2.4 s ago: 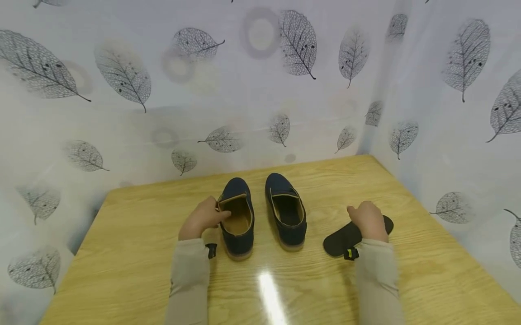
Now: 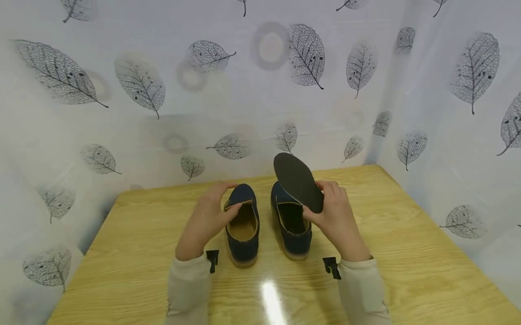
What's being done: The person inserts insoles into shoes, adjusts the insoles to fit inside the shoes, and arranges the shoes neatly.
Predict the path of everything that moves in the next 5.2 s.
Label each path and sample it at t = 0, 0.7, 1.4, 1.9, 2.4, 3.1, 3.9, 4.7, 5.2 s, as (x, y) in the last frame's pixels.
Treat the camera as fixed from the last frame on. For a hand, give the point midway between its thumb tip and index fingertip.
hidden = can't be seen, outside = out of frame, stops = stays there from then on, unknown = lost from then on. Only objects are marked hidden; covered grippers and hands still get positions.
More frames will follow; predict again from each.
black insole: (302, 186) (273, 214) (269, 204) (258, 248) (258, 254) (250, 242) (245, 237) stops
left hand: (239, 195) (265, 213) (227, 201) (231, 208) stops
right hand: (311, 196) (279, 215) (271, 215) (256, 246) (255, 254) (244, 241) (239, 253) (245, 265) (242, 256)

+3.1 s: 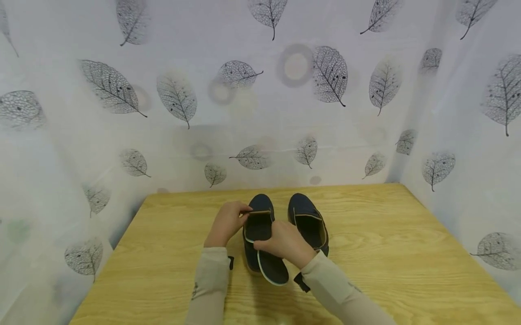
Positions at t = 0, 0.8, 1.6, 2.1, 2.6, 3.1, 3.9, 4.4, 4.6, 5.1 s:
black insole: (268, 249) (263, 244) (262, 245) (260, 243) (259, 239) (259, 240) (260, 236) (257, 234) stops
right hand: (262, 247) (257, 259) (263, 270) (260, 261) (257, 256) (259, 256) (256, 248) (254, 248) (254, 251) (257, 232)

